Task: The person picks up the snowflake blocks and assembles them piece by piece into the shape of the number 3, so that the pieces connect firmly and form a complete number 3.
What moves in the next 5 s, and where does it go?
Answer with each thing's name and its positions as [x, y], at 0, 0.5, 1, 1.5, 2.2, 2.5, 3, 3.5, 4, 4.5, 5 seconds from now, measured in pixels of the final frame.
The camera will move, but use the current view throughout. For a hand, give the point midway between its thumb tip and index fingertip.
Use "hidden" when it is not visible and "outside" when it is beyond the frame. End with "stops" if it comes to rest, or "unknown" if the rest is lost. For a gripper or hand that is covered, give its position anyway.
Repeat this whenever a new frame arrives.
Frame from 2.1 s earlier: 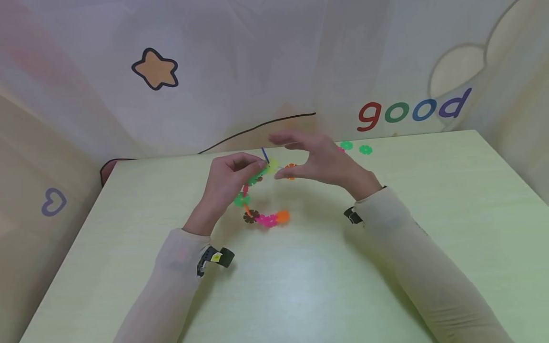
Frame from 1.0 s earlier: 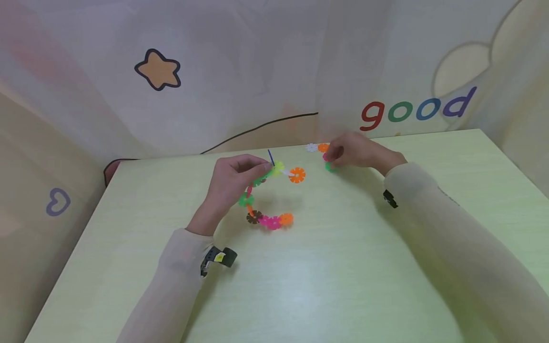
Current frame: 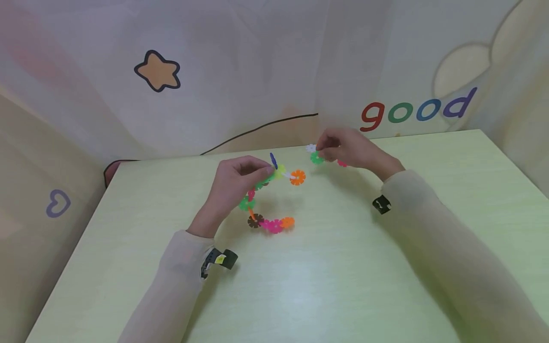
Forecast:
blue snowflake block: [274, 161] [276, 161] [281, 167] [280, 168] [280, 169] [279, 169] [277, 168] [275, 172] [272, 171] stops
green snowflake block: [317, 158] [290, 143] [281, 149] [278, 154] [278, 156] [277, 156] [275, 155] [271, 159] stops
left hand: [275, 171] [277, 171] [280, 174] [280, 175] [279, 175] [280, 175] [277, 169] [272, 163] [267, 162] stops
right hand: [320, 155] [297, 140] [287, 146] [283, 151] [284, 156] [282, 155] [283, 154] [278, 157] [294, 141] [324, 146] [324, 158]

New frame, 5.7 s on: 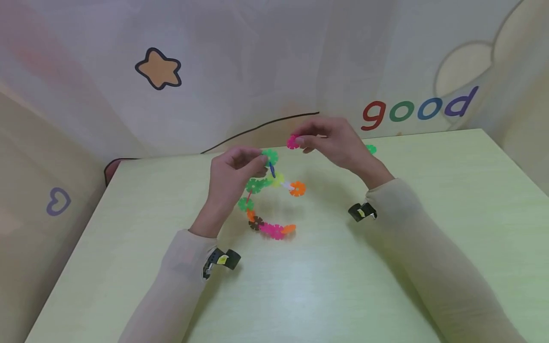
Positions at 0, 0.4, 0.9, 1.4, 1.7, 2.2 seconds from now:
multicolored snowflake block assembly: [246, 203] [248, 205] [251, 207] [250, 208] [251, 209] [259, 213]
pink snowflake block: [293, 142] [281, 145] [280, 148] [280, 151] [279, 152] [274, 150]
right hand: [297, 144] [288, 146] [287, 149] [285, 153] [283, 153] [278, 152]

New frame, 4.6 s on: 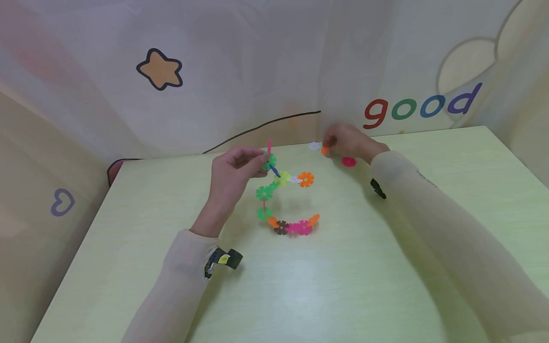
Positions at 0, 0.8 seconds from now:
orange snowflake block: [326, 150] [303, 134]
right hand: [324, 153] [306, 134]

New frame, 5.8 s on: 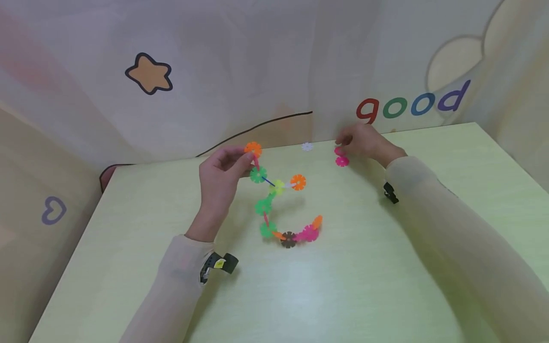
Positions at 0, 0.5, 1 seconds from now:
pink snowflake block: [340, 151] [339, 151] [300, 142]
right hand: [335, 151] [336, 151] [303, 140]

